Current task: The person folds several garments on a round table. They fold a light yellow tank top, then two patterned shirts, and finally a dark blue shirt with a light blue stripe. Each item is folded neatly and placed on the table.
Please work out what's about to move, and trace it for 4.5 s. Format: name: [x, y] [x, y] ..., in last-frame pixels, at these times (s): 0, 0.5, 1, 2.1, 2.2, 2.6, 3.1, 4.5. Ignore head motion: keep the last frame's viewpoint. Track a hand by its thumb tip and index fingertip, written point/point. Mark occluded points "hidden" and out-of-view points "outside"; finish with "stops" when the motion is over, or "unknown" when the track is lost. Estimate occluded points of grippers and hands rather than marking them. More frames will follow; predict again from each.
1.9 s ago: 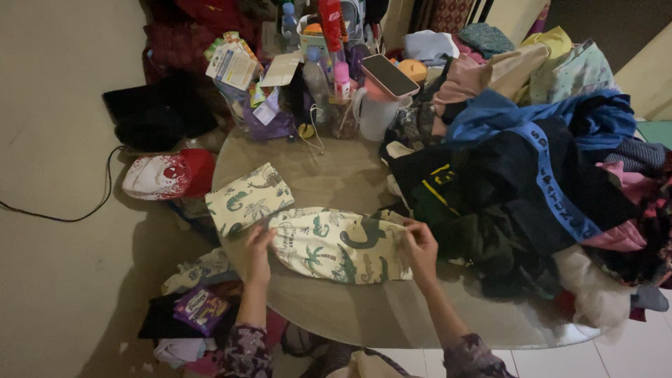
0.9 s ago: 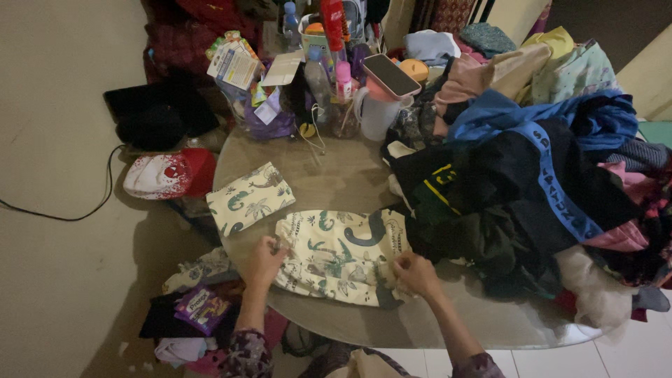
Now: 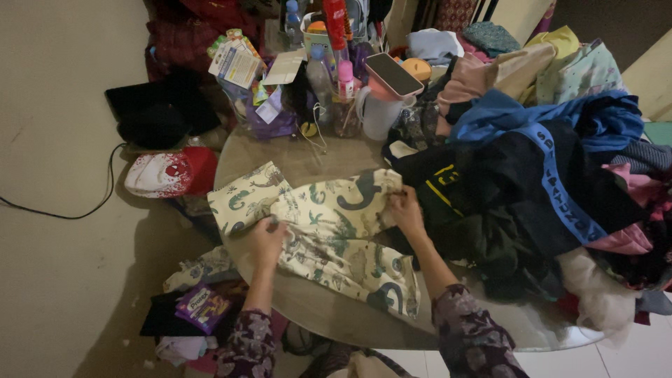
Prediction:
cream dinosaur-print garment: [341, 239] [341, 242] [341, 242] [340, 265] [339, 264] [337, 265] [335, 264] [331, 257]
left hand: [285, 224]/[275, 219] [289, 256]/[281, 248] [286, 240]/[288, 243] [277, 277]/[280, 254] [282, 262]/[270, 251] [281, 239]/[280, 237] [277, 242]/[271, 227] [281, 257]/[267, 261]
right hand: [395, 196]/[401, 188] [389, 260]/[396, 245] [381, 247]/[385, 243] [399, 252]/[407, 251] [392, 246]/[402, 245] [385, 216]/[396, 212] [390, 204]/[392, 206] [375, 237]/[393, 232]

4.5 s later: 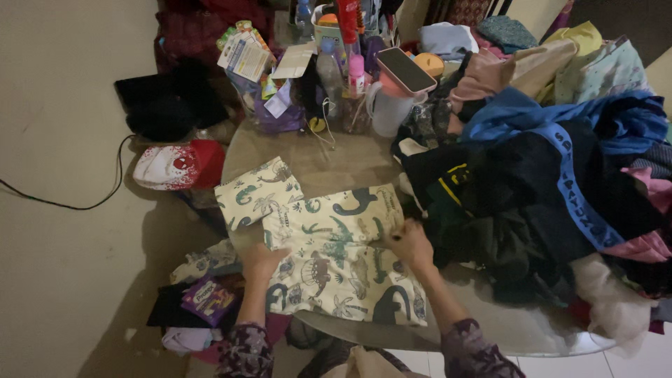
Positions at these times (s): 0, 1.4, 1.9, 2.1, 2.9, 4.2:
cream dinosaur-print garment: [338, 253] [343, 254] [344, 249] [342, 245] [340, 238] [339, 248]
left hand: [288, 252]/[273, 255] [293, 251]/[283, 240] [289, 248]/[281, 231] [276, 241]/[266, 231] [279, 262]/[272, 254] [271, 244]/[267, 236]
right hand: [384, 235]/[402, 230] [400, 229]/[408, 221] [407, 214]/[403, 215] [415, 210]/[412, 211] [408, 253]/[408, 251] [414, 223]/[420, 220]

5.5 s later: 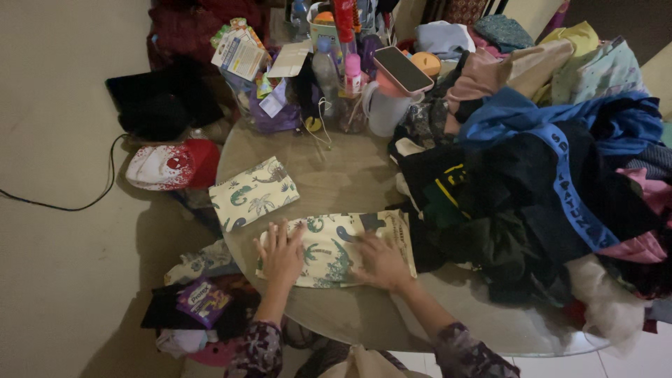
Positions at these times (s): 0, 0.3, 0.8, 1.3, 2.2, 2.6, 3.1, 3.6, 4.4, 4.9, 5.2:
cream dinosaur-print garment: [336, 249] [337, 249] [333, 249] [348, 231] [351, 233] [353, 234] [358, 228] [353, 249] [349, 253] [347, 252] [344, 252]
left hand: [303, 243]/[304, 223] [293, 241]/[292, 220] [296, 259]/[294, 234] [325, 269]/[330, 248] [339, 266]/[332, 267] [339, 261]/[337, 256] [337, 252]/[336, 248] [327, 256]/[330, 267] [331, 261]/[326, 243] [323, 249]/[315, 233] [316, 250]/[309, 239]
right hand: [356, 274]/[357, 243] [368, 282]/[349, 256] [375, 232]/[369, 216] [369, 220]/[379, 194] [374, 266]/[367, 262] [375, 271]/[379, 269] [391, 245]/[387, 241] [394, 259]/[388, 260] [374, 237]/[371, 230] [375, 231]/[372, 230] [373, 230]/[374, 228]

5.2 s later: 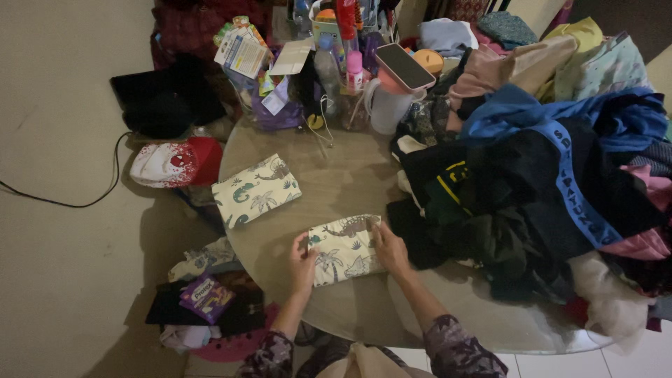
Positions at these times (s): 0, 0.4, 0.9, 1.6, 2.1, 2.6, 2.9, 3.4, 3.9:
cream dinosaur-print garment: [345, 250] [345, 252] [347, 252] [348, 249] [349, 250] [346, 249] [324, 237] [284, 214] [249, 193]
left hand: [318, 248]/[311, 237] [314, 240]/[306, 229] [317, 240]/[307, 228] [343, 253]/[334, 232] [336, 249]/[305, 231] [326, 255]/[323, 255] [301, 246]/[299, 239] [256, 232]/[247, 223] [224, 217]/[213, 202]
right hand: [374, 228]/[376, 226] [377, 225]/[377, 222] [381, 229]/[381, 228] [353, 247]/[362, 225] [366, 245]/[385, 228] [361, 247]/[367, 244] [343, 234]/[343, 228] [306, 212]/[304, 202] [273, 189]/[272, 181]

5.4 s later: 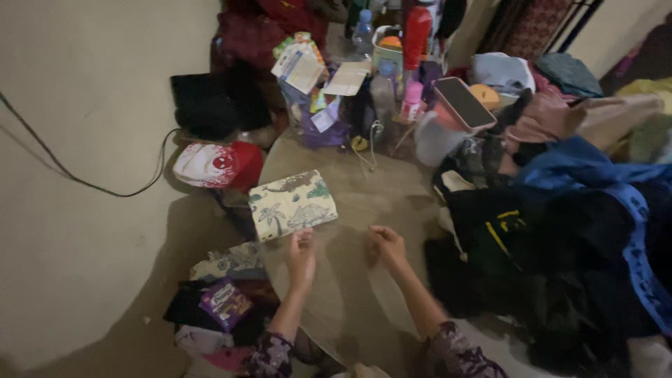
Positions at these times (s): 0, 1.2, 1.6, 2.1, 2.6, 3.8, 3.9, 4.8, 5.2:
navy garment with light blue stripe: [626, 252] [626, 252] [631, 244] [604, 253] [551, 255] [401, 241] [392, 242] [377, 244] [377, 218]
left hand: [312, 232]/[313, 232] [460, 271]/[465, 267] [509, 266]/[515, 263] [547, 247]/[570, 267] [475, 241]/[481, 234] [381, 236]/[387, 241] [376, 245]/[379, 248] [350, 250]/[342, 260] [356, 226]/[379, 230]
right hand: [372, 231]/[370, 233] [552, 260]/[571, 257] [578, 246]/[590, 244] [555, 274]/[563, 267] [558, 275]/[547, 278] [450, 268]/[433, 269] [443, 269]/[442, 267] [435, 254]/[430, 248] [428, 239]/[430, 233]

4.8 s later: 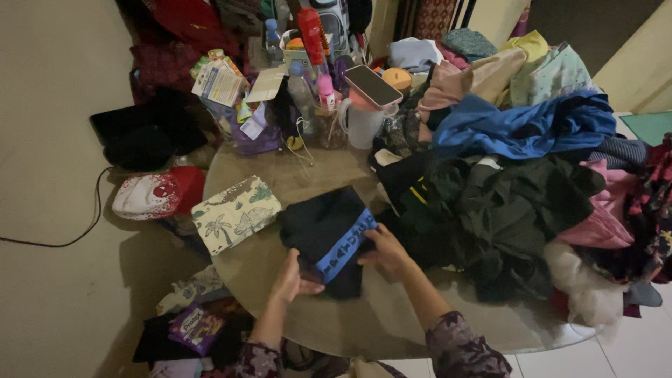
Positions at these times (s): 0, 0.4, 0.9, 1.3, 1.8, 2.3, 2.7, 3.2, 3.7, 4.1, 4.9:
navy garment with light blue stripe: [328, 237] [320, 211] [320, 246] [337, 266] [339, 268] [345, 269] [348, 266] [339, 246] [339, 248] [338, 247] [344, 255]
left hand: [294, 248]/[294, 260] [290, 224]/[317, 223] [284, 232]/[290, 227] [318, 267]/[317, 264] [304, 235]/[300, 236] [311, 231]/[314, 238] [316, 254]/[309, 260] [317, 232]/[298, 221] [314, 243]/[322, 231] [320, 238]/[314, 234] [312, 239]/[320, 241]
right hand: [367, 231]/[364, 227] [359, 219]/[359, 213] [375, 282]/[368, 280] [364, 236]/[375, 226] [341, 245]/[351, 229] [363, 245]/[362, 245] [369, 237]/[379, 225] [366, 216]/[377, 204] [367, 232]/[362, 229] [352, 254]/[378, 240] [379, 278]/[380, 260]

